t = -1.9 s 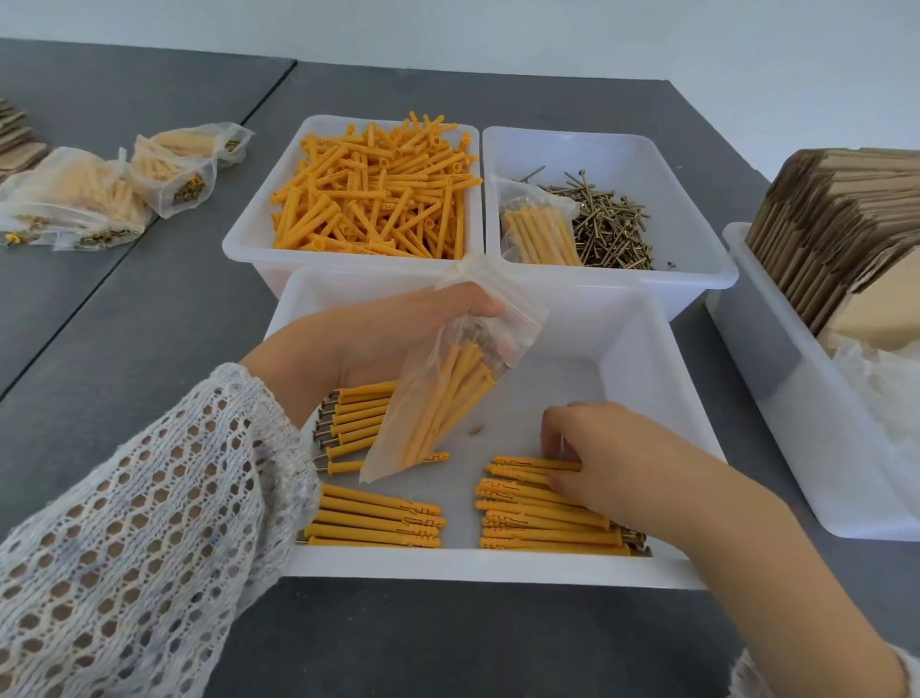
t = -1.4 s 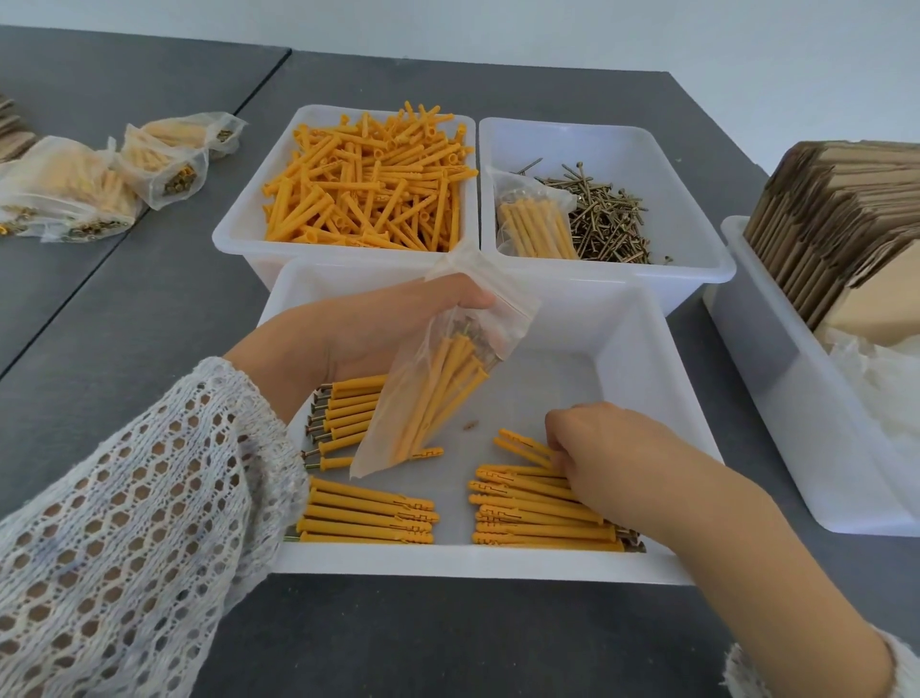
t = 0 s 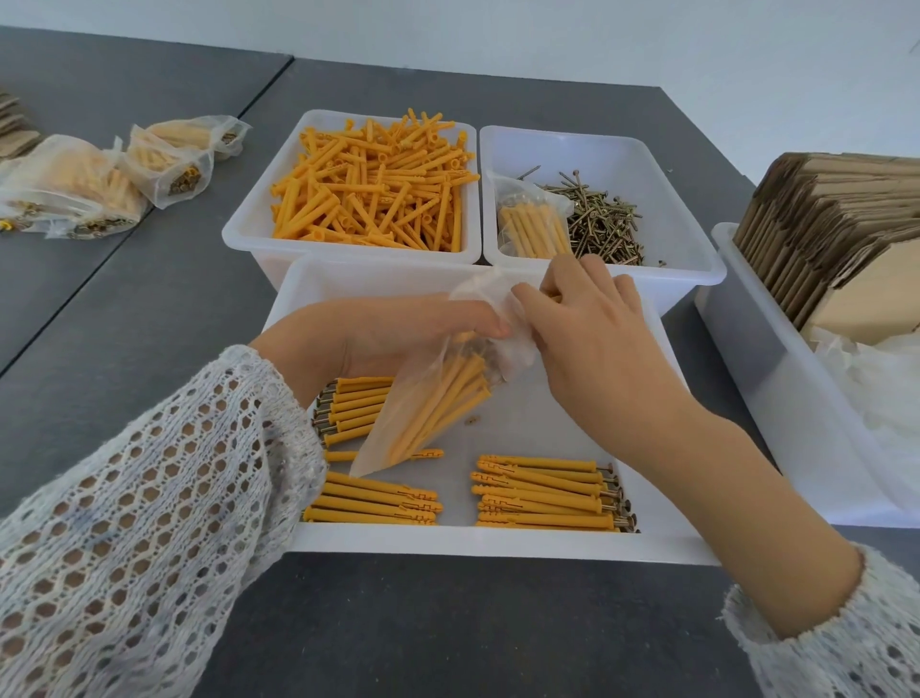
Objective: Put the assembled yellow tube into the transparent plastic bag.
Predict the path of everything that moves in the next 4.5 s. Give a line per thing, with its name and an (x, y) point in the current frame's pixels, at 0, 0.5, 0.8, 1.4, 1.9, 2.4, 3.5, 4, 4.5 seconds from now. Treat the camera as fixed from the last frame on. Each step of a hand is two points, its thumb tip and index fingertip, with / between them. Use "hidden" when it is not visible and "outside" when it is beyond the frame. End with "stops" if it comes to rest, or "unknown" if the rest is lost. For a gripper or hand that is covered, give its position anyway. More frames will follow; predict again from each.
transparent zip bag of yellow tubes: (443, 379) (445, 394) (457, 380) (448, 354) (448, 356) (449, 356) (451, 390) (461, 350) (470, 344)
small bunch of yellow tubes with screws: (526, 305) (477, 358) hidden hidden hidden hidden hidden hidden hidden
small bunch of yellow tubes with screws: (539, 465) (539, 465) (539, 465) (540, 471) (539, 445) (540, 384) (469, 382) hidden hidden
left hand: (510, 331)/(536, 334) (520, 367)/(544, 369) (523, 353)/(544, 346) (485, 293)/(505, 304) (489, 296)/(509, 299) (490, 298)/(510, 302) (508, 363)/(529, 354) (492, 293)/(530, 300) (491, 284)/(526, 296)
right hand: (572, 336)/(537, 321) (521, 343)/(510, 347) (553, 322)/(515, 304) (516, 448)/(531, 453) (532, 451)/(544, 471) (571, 385)/(548, 382) (530, 349)/(494, 337) (551, 354)/(530, 326) (495, 479)/(529, 465)

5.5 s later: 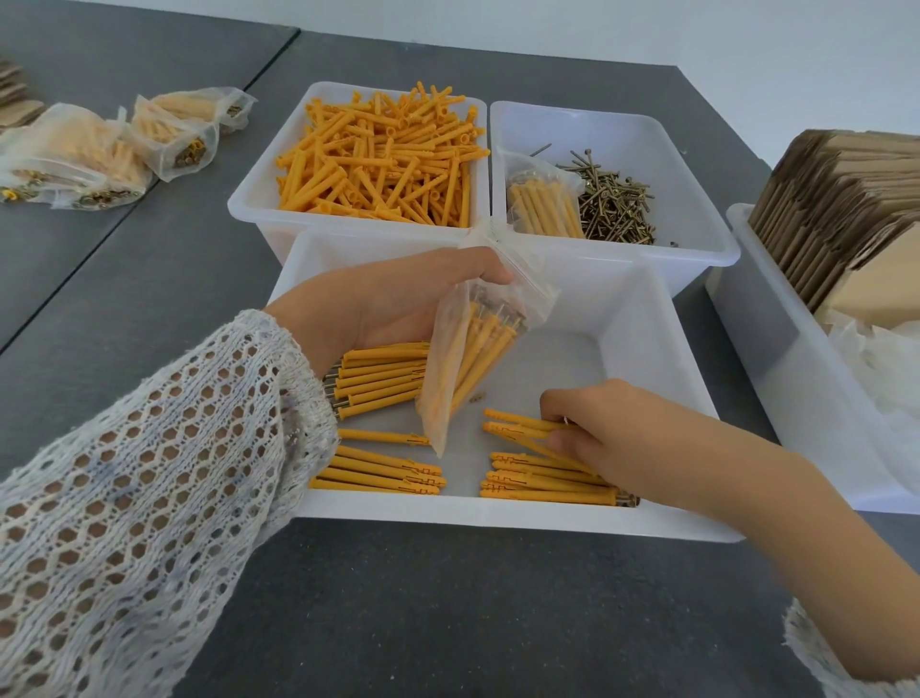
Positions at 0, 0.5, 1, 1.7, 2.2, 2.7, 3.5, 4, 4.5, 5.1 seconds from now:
transparent zip bag of yellow tubes: (477, 334) (477, 346) (462, 366) (472, 356) (476, 350) stops
small bunch of yellow tubes with screws: (540, 427) (591, 271) hidden hidden hidden hidden hidden hidden hidden hidden
small bunch of yellow tubes with screws: hidden (550, 453) (550, 453) (550, 453) (542, 468) (554, 447) (600, 262) (480, 344) hidden hidden
left hand: (511, 280)/(532, 281) (519, 298)/(539, 285) (522, 335)/(548, 323) (509, 306)/(540, 295) (506, 301)/(535, 288) (497, 299)/(524, 285) (507, 303)/(537, 289) (504, 310)/(524, 293) (515, 316)/(532, 300) (511, 317)/(519, 302)
right hand: (542, 426)/(552, 437) (645, 266)/(613, 270) (536, 307)/(493, 299) (529, 420)/(542, 389) (544, 473)/(567, 474) (570, 449)/(595, 463) (646, 234)/(643, 265) (535, 289)/(496, 279) (554, 490)/(561, 470) (554, 491)/(575, 486)

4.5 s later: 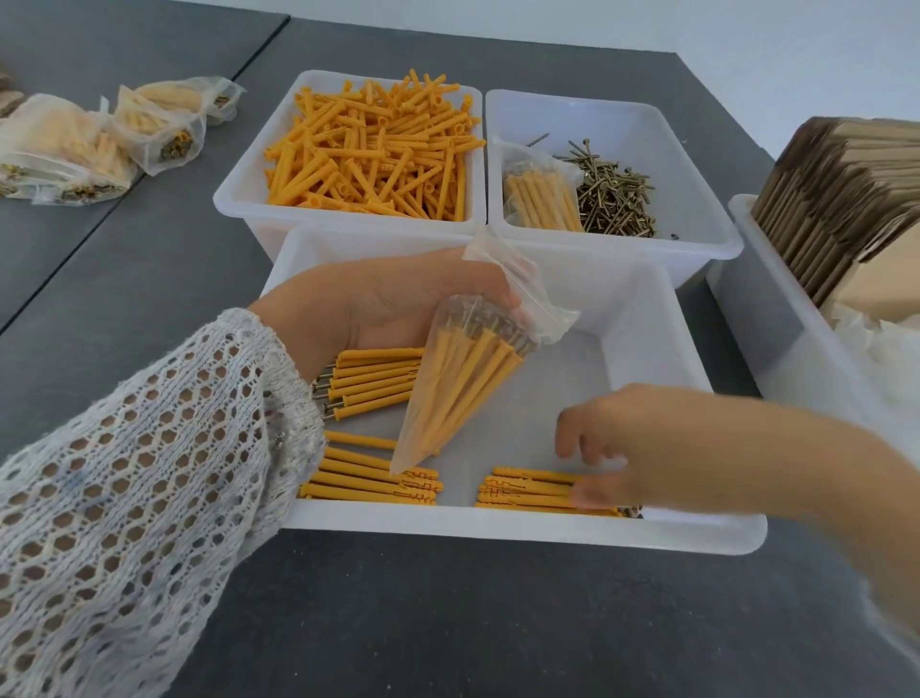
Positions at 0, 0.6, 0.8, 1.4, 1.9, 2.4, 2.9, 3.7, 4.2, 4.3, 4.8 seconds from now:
transparent zip bag of yellow tubes: (471, 354) (476, 352) (475, 352) (475, 352) (480, 359) (477, 371) (475, 349) (611, 313) (567, 275) (557, 287) (566, 288)
small bunch of yellow tubes with screws: (552, 484) (551, 488) (556, 469) (564, 403) (577, 265) (542, 298) hidden hidden hidden hidden hidden
left hand: (513, 314)/(530, 296) (508, 314)/(516, 298) (515, 323)/(530, 305) (517, 322)/(542, 304) (510, 315)/(526, 301) (529, 339)/(580, 300) (513, 288)/(554, 277) (638, 350)/(652, 262) (549, 281)/(567, 251) (549, 279)/(558, 261) (530, 209)/(527, 222)
right hand: (554, 493)/(560, 471) (554, 493)/(575, 488) (561, 473)/(579, 467) (583, 412)/(594, 447) (620, 248)/(573, 273) (540, 302)/(511, 329) (549, 283)/(517, 281) (682, 269)/(697, 285) (628, 205)/(654, 177) (621, 221)/(641, 196) (654, 223)/(647, 236)

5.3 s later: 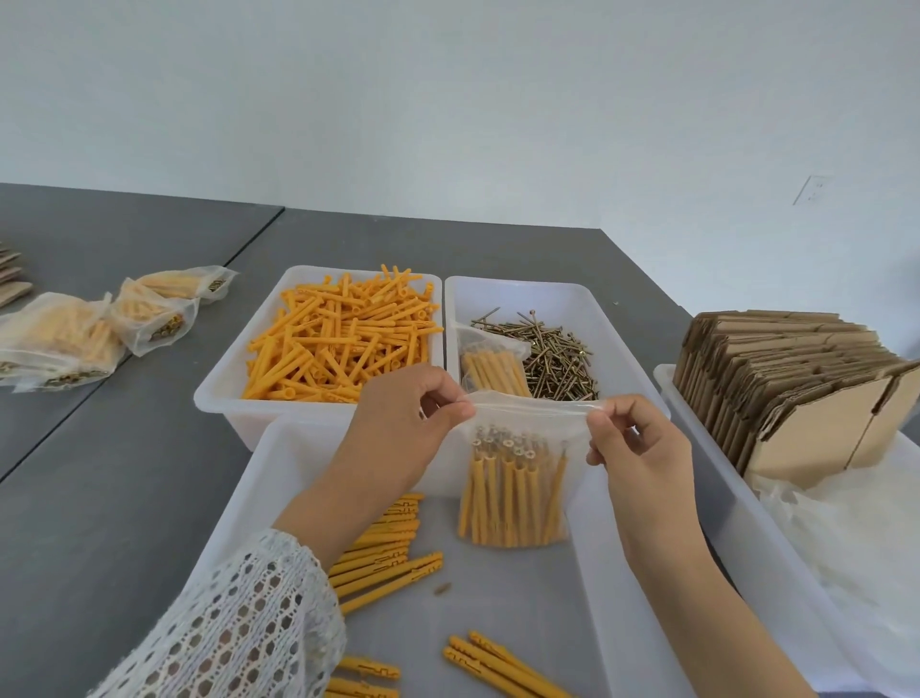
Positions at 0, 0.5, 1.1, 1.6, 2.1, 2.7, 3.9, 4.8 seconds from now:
transparent zip bag of yellow tubes: (516, 472) (514, 472) (514, 479) (510, 486) (524, 490) (518, 502) (531, 597) (598, 328)
left hand: (469, 402)/(470, 411) (479, 402)/(484, 399) (505, 418)/(508, 415) (516, 425)/(513, 430) (516, 418)/(510, 426) (514, 433)/(503, 447) (493, 463)/(461, 553) (368, 467)/(401, 487)
right hand: (593, 408)/(586, 417) (574, 414)/(568, 426) (550, 423)/(549, 421) (519, 437)/(523, 436) (555, 430)/(556, 426) (548, 453)/(548, 463) (673, 545)/(688, 563) (577, 323)/(583, 307)

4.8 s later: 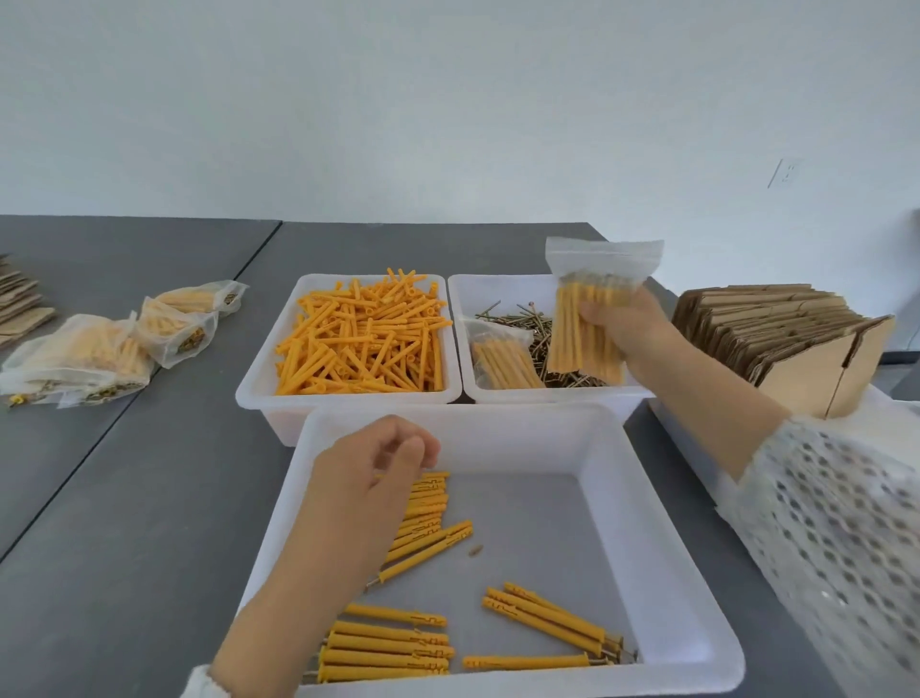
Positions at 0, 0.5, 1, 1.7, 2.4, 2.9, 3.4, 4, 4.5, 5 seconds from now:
transparent zip bag of yellow tubes: (597, 309) (563, 360) stops
transparent zip bag: hidden hidden hidden hidden hidden (542, 447) (483, 451) (475, 506) (487, 500) (515, 504)
left hand: (409, 440)/(440, 454) (365, 433)/(397, 440) unknown
right hand: (577, 306)/(581, 293) (661, 312)/(636, 288) unknown

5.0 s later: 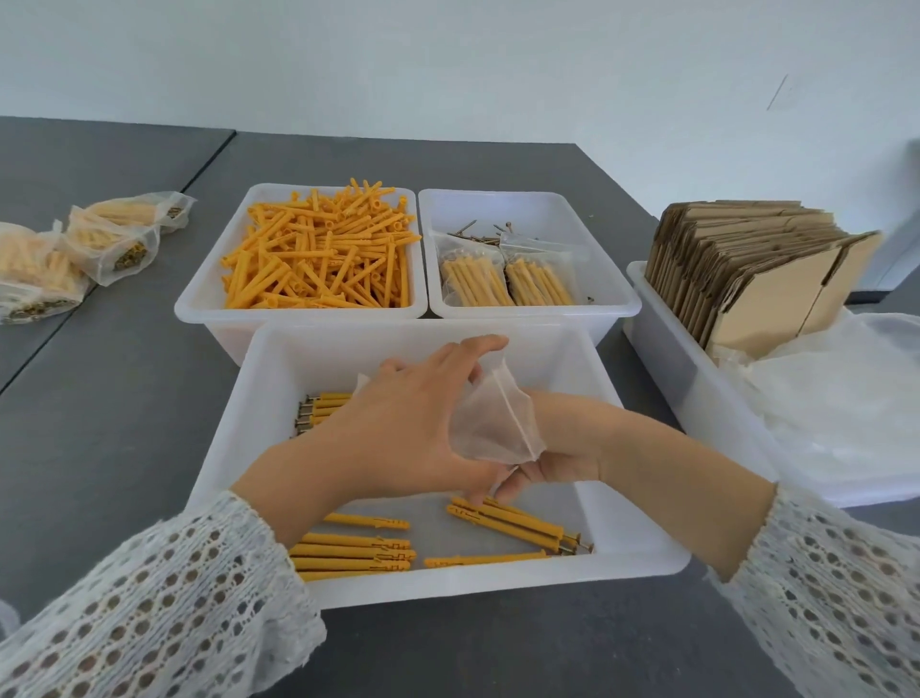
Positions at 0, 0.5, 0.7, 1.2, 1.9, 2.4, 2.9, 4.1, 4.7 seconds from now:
transparent zip bag: (474, 417) (431, 431) (431, 430) (427, 419) (407, 404) (394, 380) (388, 357) (399, 423) (397, 401)
small bunch of yellow tubes with screws: (512, 524) (506, 518) (507, 497) (532, 439) (433, 369) (421, 379) (410, 390) hidden hidden
small bunch of yellow tubes with screws: (490, 560) (490, 560) (490, 560) (490, 560) (490, 560) (489, 565) (492, 518) (423, 417) hidden
yellow tube with screw: hidden hidden hidden (517, 542) (517, 542) (517, 542) (507, 499) (481, 530) (484, 533)
left hand: (513, 478)/(515, 338) (453, 456)/(446, 343) (456, 457)/(448, 342) (455, 443)/(447, 329) (462, 396)/(480, 379) (446, 370)/(464, 300) (410, 317)/(438, 281) (439, 383)/(485, 381) (421, 324)/(460, 336)
right hand: (454, 434)/(437, 443) (537, 526)/(551, 518) (547, 504)/(551, 503) (540, 443)/(554, 468) (473, 319)/(436, 310) (531, 556)/(540, 549) (517, 514)/(528, 492) (460, 357)/(434, 363) (511, 532)/(510, 513)

